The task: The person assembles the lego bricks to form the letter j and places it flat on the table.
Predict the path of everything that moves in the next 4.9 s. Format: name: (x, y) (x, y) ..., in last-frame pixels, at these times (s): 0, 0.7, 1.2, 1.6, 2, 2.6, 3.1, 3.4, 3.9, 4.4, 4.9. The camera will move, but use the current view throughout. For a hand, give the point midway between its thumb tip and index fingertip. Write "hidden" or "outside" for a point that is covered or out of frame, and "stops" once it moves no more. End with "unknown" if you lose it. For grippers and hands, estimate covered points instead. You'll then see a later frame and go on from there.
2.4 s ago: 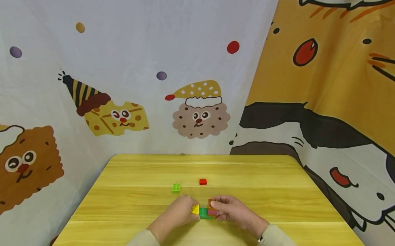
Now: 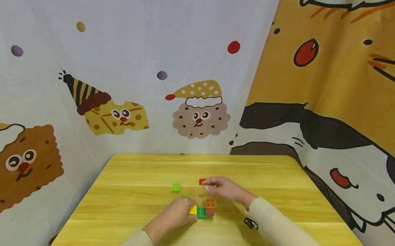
lime green lego brick: (176, 187) (175, 188) (205, 192) (223, 195) (218, 190) (210, 198) stops
right hand: (205, 187) (181, 188) (208, 195) (225, 198) (217, 192) (209, 200) stops

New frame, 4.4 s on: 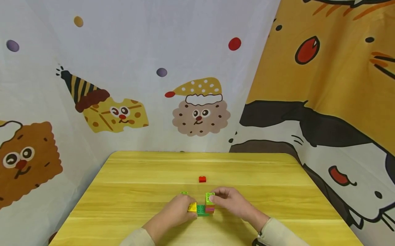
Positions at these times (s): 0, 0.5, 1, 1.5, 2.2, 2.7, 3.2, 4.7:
lime green lego brick: (185, 193) (185, 193) (185, 193) (185, 193) (185, 193) (185, 193) (185, 190) (212, 193)
right hand: (212, 197) (212, 197) (210, 197) (211, 197) (210, 196) (205, 187) (189, 190) (213, 195)

